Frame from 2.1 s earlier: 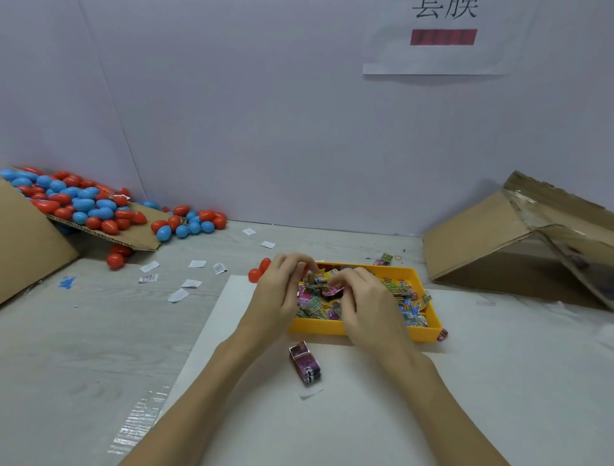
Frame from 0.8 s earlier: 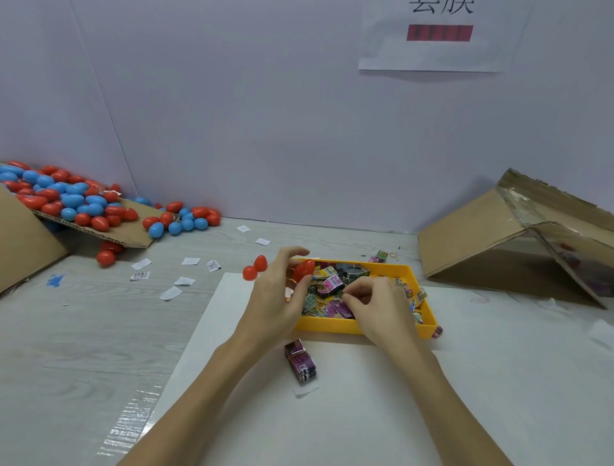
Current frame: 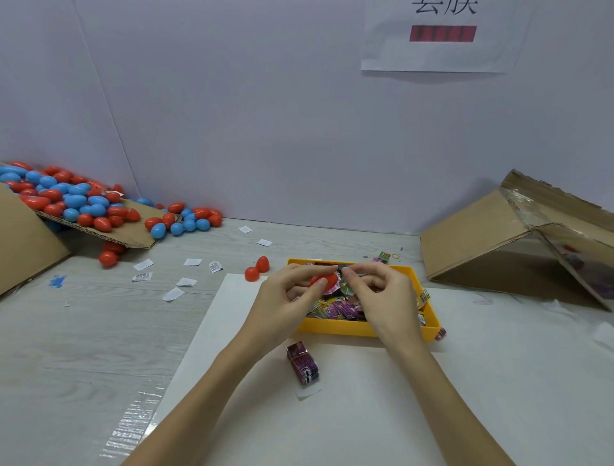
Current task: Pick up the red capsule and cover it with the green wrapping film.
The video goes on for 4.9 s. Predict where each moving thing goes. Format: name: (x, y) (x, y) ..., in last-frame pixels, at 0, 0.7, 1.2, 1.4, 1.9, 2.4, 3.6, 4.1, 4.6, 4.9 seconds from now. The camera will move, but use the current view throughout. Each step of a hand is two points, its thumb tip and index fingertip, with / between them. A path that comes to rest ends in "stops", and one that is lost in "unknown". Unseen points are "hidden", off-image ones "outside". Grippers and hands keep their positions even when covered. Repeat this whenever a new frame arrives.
red egg-shaped capsule: (324, 282) (322, 278) (319, 273) (318, 273) (321, 273) (321, 272) (326, 266) stops
green wrapping film: (346, 285) (334, 263) (338, 271) (331, 268) (333, 260) (333, 262) (337, 275) (335, 281) stops
left hand: (325, 280)/(334, 265) (329, 285)/(321, 262) (326, 280)/(317, 261) (326, 280)/(321, 259) (331, 282)/(318, 262) (329, 280)/(320, 261) (331, 280)/(319, 240) (327, 281)/(322, 254) (328, 278)/(326, 260) (328, 274)/(333, 256)
right hand: (347, 268)/(350, 268) (340, 270)/(353, 245) (347, 267)/(350, 246) (338, 269)/(342, 248) (339, 265)/(347, 253) (337, 267)/(344, 254) (335, 264)/(319, 270) (334, 263)/(314, 271) (334, 264)/(318, 272) (334, 261)/(308, 270)

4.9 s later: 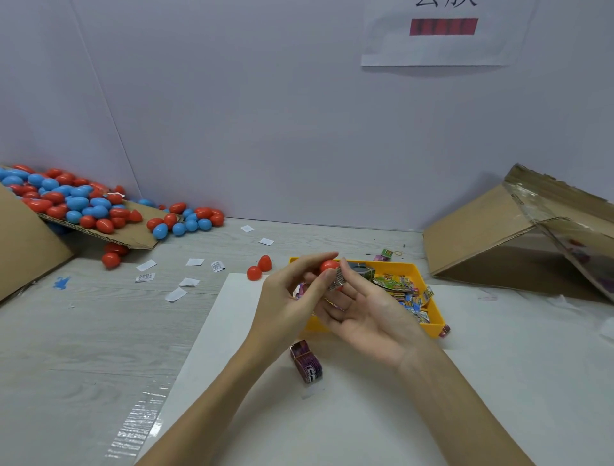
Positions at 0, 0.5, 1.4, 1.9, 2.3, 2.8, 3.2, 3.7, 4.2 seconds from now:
red egg-shaped capsule: (330, 268) (336, 273) (327, 279) (328, 277) (323, 277) (323, 277) (448, 203) hidden hidden
green wrapping film: (337, 280) (338, 278) (333, 278) (334, 275) (332, 275) (331, 276) (447, 211) hidden hidden
left hand: (330, 272)/(335, 254) (329, 269)/(336, 253) (322, 290)/(332, 263) (323, 287)/(327, 259) (334, 285)/(328, 255) (329, 287)/(333, 255) (310, 258)/(319, 256) (267, 256)/(284, 261) (206, 232)/(205, 221)
right hand: (336, 259)/(310, 268) (340, 254)/(316, 268) (317, 279)/(326, 274) (317, 277)/(336, 271) (341, 268)/(333, 271) (333, 269)/(336, 273) (459, 203)/(437, 209) (339, 269)/(331, 275) (333, 282)/(324, 273)

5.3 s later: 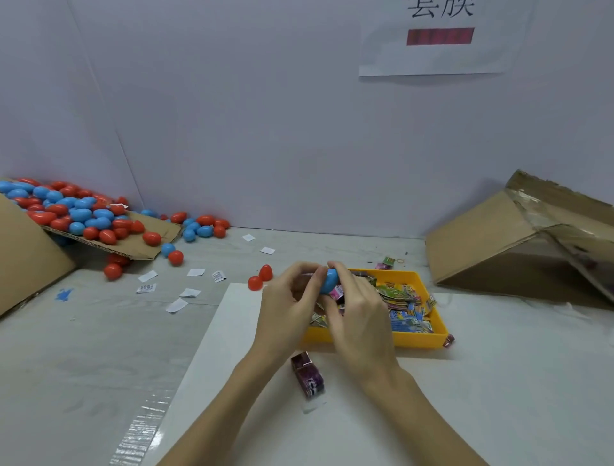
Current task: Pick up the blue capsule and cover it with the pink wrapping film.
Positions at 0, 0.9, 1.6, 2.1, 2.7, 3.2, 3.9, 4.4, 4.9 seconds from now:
blue egg-shaped capsule: (329, 281) (307, 276) (305, 276) (313, 280) (318, 281) (327, 290) (320, 287) (317, 284) (324, 282)
pink wrapping film: hidden hidden hidden (361, 301) (356, 300) (351, 284) (334, 284) (334, 286) (344, 283)
left hand: (320, 269)/(327, 273) (301, 263)/(311, 264) (319, 276)/(316, 265) (324, 285)/(324, 271) (331, 283)/(329, 276) (341, 285)/(343, 290) (332, 279)/(338, 284) (328, 274)/(334, 282) (331, 286)/(325, 264)
right hand: (319, 295)/(332, 263) (334, 291)/(337, 278) (343, 303)/(353, 302) (351, 300)/(365, 291) (356, 277)/(357, 278) (361, 265)/(350, 270) (331, 297)/(326, 290) (342, 282)/(339, 279) (353, 270)/(350, 278)

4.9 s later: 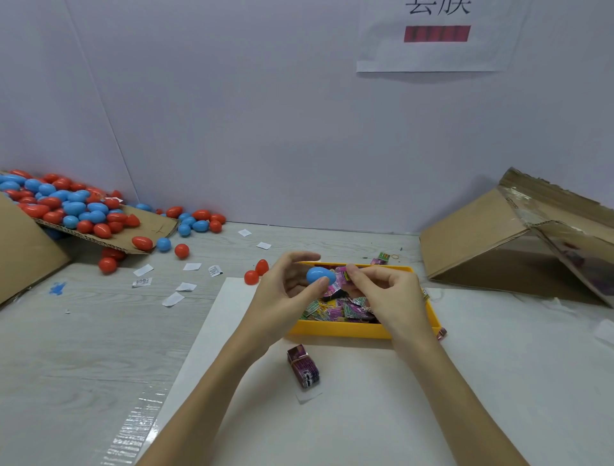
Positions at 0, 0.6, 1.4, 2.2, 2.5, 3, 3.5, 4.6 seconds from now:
pink wrapping film: (340, 278) (336, 271) (327, 267) (332, 275) (330, 279) stops
left hand: (327, 280)/(321, 259) (321, 280)/(323, 257) (317, 272)/(316, 251) (328, 279)/(325, 244) (323, 278)/(321, 243) (323, 279)/(324, 244) (320, 273)/(331, 255) (317, 290)/(331, 266)
right hand: (349, 264)/(345, 272) (338, 272)/(335, 265) (329, 275)/(330, 258) (334, 271)/(326, 267) (331, 273)/(320, 270) (330, 267)/(314, 269) (330, 265)/(315, 272) (316, 282)/(329, 272)

